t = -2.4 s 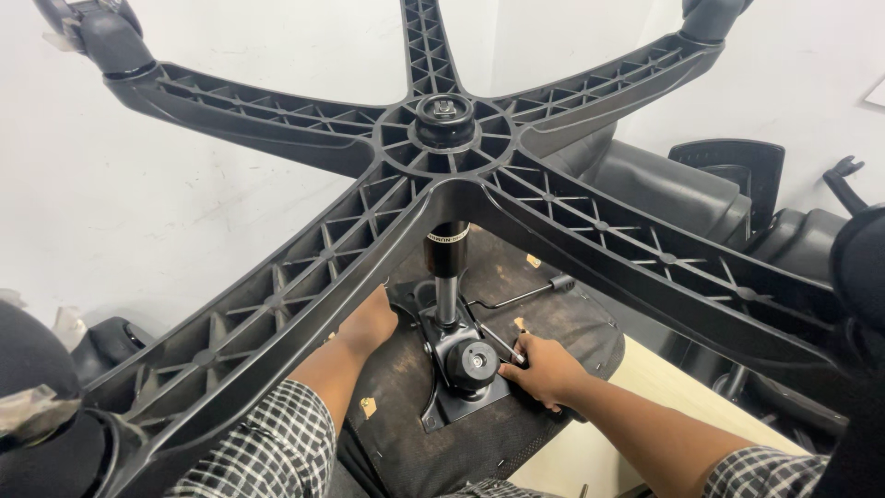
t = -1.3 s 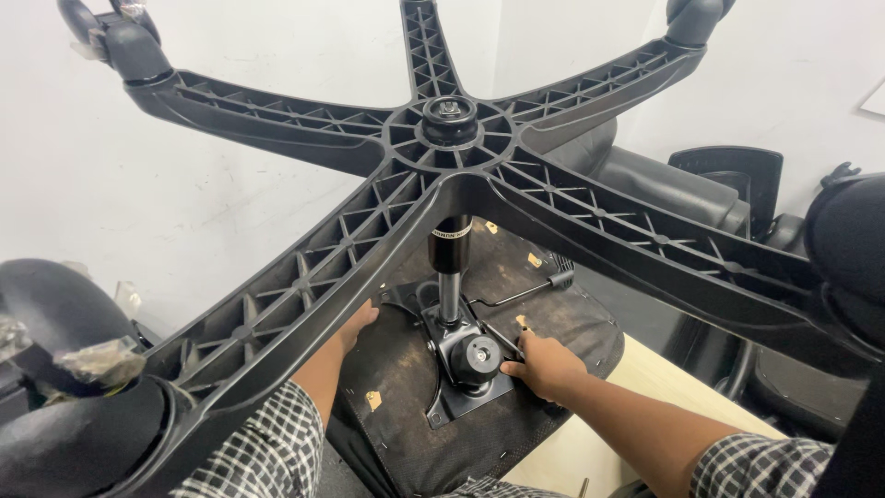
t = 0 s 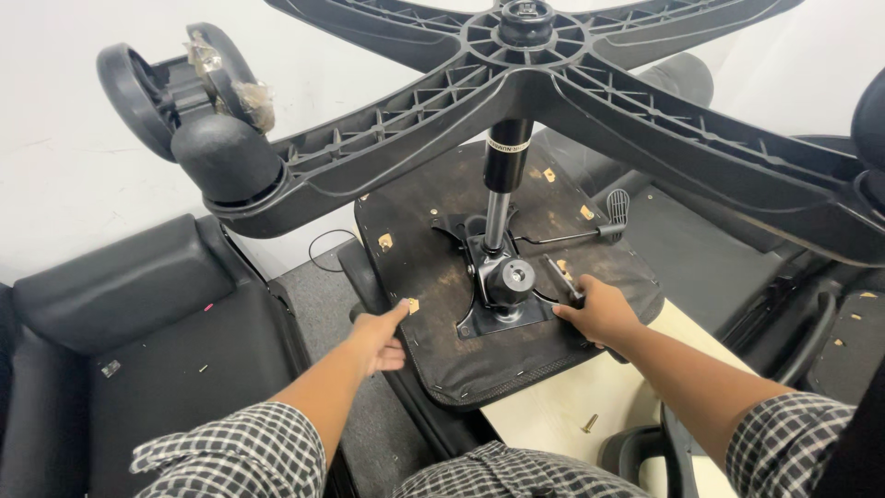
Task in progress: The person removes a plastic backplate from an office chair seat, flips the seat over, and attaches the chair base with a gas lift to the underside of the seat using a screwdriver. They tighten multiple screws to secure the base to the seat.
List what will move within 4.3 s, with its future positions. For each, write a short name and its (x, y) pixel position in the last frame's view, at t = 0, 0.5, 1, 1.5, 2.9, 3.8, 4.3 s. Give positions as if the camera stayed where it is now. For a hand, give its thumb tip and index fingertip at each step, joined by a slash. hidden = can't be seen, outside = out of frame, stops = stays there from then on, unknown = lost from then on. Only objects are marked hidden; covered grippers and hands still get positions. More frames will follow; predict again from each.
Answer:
black-handled screwdriver: (570, 284) (602, 282) (574, 301) (577, 309) (520, 248) (532, 248) (533, 244)
black chair seat: (449, 284) (452, 284) (439, 262) (451, 252) (442, 260) (443, 260) hidden
five-legged chair base with gas lift: (517, 100) (518, 98) (495, 87) (521, 88) (519, 85) (521, 78) (525, 73)
left hand: (407, 302)/(392, 328) (437, 317)/(432, 345) (411, 291)/(393, 311) (463, 317)/(445, 270) (460, 384)/(458, 292) (462, 388)/(457, 293) unknown
right hand: (556, 311)/(577, 301) (579, 315)/(606, 299) (560, 324)/(583, 322) (559, 325)/(577, 328) (491, 274)/(515, 237) (492, 285)/(511, 248) (493, 281)/(503, 249)

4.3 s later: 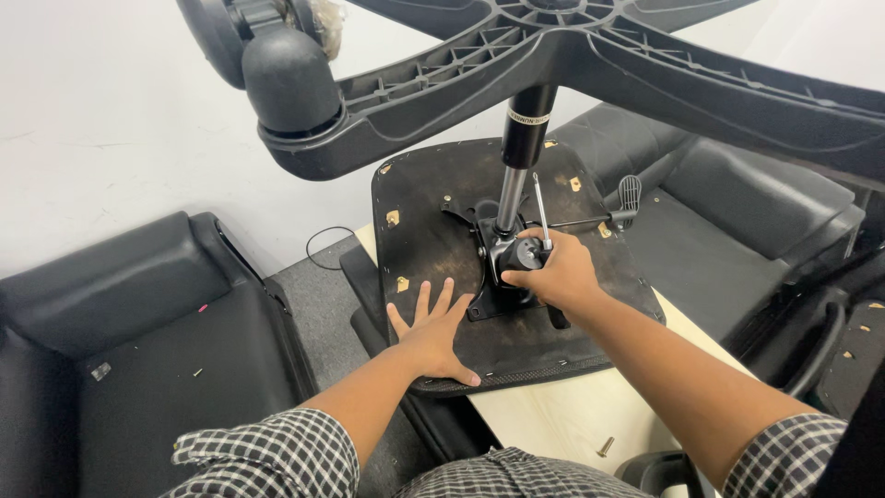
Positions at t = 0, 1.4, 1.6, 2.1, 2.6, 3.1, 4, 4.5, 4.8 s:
black-handled screwdriver: (546, 242) (539, 248) (505, 289) (500, 306) (484, 265) stops
five-legged chair base with gas lift: (539, 69) (537, 74) (528, 84) stops
right hand: (505, 280)/(515, 247) (528, 274)/(540, 239) (504, 309)/(505, 298) (512, 328)/(495, 290) (489, 252)/(499, 227) (476, 254)/(493, 227) (485, 249)/(474, 238) (470, 245)/(479, 241) (493, 250)/(484, 256)

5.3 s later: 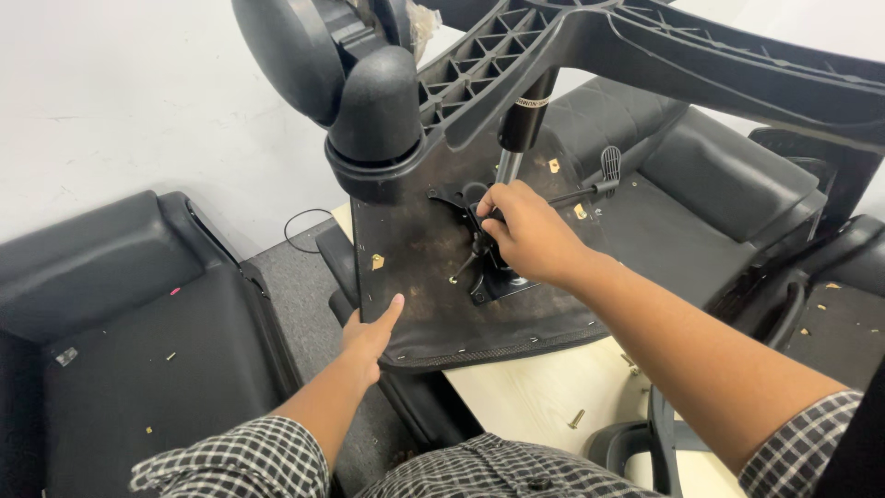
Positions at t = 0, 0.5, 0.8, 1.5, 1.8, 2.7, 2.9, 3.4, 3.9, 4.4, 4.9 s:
black-handled screwdriver: (478, 246) (479, 248) (484, 243) (487, 260) (477, 259) (458, 256) (456, 254) (453, 257) (461, 269) (472, 276) (471, 278)
black chair seat: (445, 245) (439, 243) (439, 243) (438, 257) (436, 259) (428, 258) stops
five-legged chair base with gas lift: (542, 55) (542, 55) (542, 55) (542, 55) (542, 55) (542, 55) (542, 55) (542, 55) (542, 55) (541, 73) (546, 76)
small brass screw: (452, 279) (440, 277) (442, 279) (443, 293) stops
left hand: (399, 299)/(386, 307) (386, 290)/(370, 305) (394, 300)/(375, 310) (396, 317)/(379, 327) (393, 319)/(346, 320) (456, 322)/(445, 290) (446, 310)/(445, 288) (449, 306)/(439, 286) (450, 302)/(444, 302) (451, 307)/(441, 324) (450, 309)/(439, 330)
right hand: (487, 226)/(487, 212) (487, 241)/(493, 218) (493, 234)/(505, 212) (496, 253)/(514, 237) (477, 239)/(495, 228) (461, 240)/(454, 226) (456, 253)/(454, 227) (441, 237)/(463, 222) (461, 250)/(467, 196) (511, 168)/(542, 143) (501, 164)/(521, 141)

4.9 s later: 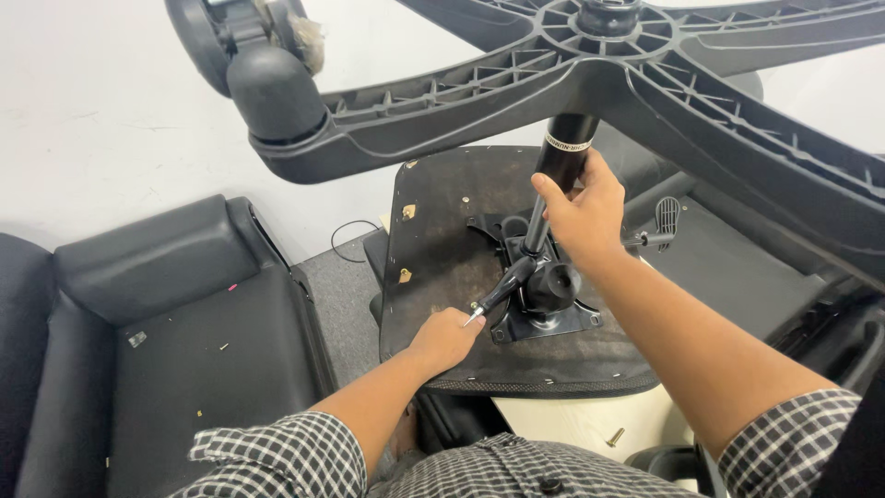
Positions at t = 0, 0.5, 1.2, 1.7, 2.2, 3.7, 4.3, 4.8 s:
black-handled screwdriver: (502, 289) (503, 293) (480, 281) (490, 266) stops
left hand: (480, 319)/(468, 338) (487, 328)/(466, 346) (475, 338)/(444, 337) (471, 332)/(462, 295) (472, 335)/(472, 301) (475, 342)/(471, 301) (476, 347)/(471, 301) (480, 349)/(473, 296)
right hand: (537, 179)/(558, 157) (529, 229)/(556, 199) (491, 267)/(490, 254) (496, 250)/(500, 233) (485, 256)/(497, 235) (471, 239)/(498, 225) (473, 248)/(507, 238) (484, 247)/(493, 244)

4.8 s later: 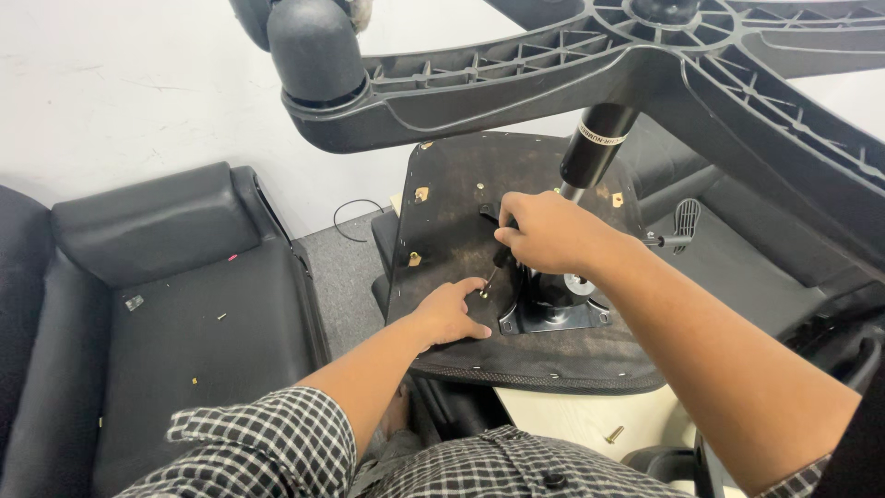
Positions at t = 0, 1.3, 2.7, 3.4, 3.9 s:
left hand: (485, 338)/(481, 285) (486, 309)/(479, 281) (486, 301)/(470, 289) stops
right hand: (501, 235)/(509, 232) (486, 234)/(490, 210) (488, 235)/(511, 237) (497, 249)/(488, 232) (512, 257)/(492, 254)

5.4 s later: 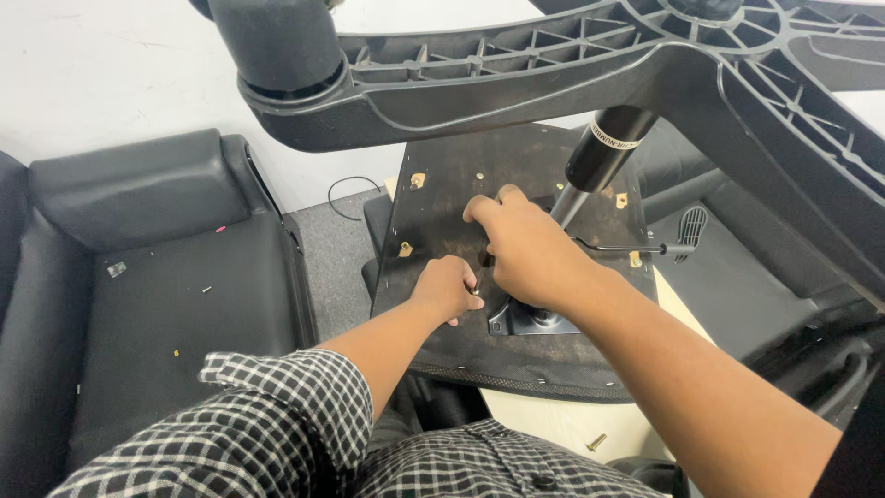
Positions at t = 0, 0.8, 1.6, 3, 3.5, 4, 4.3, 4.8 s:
left hand: (481, 304)/(469, 288) (488, 304)/(470, 290) (491, 297)/(476, 293) (493, 303)/(476, 299) (493, 303)/(476, 299) (491, 302)/(474, 304) (494, 318)/(474, 298) (502, 322)/(473, 297)
right hand: (486, 250)/(469, 214) (492, 227)/(501, 222) (498, 200)/(482, 205) (504, 189)/(498, 239) (503, 178)/(494, 230) (469, 185)/(465, 223) (492, 193)/(483, 200) (498, 189)/(485, 199)

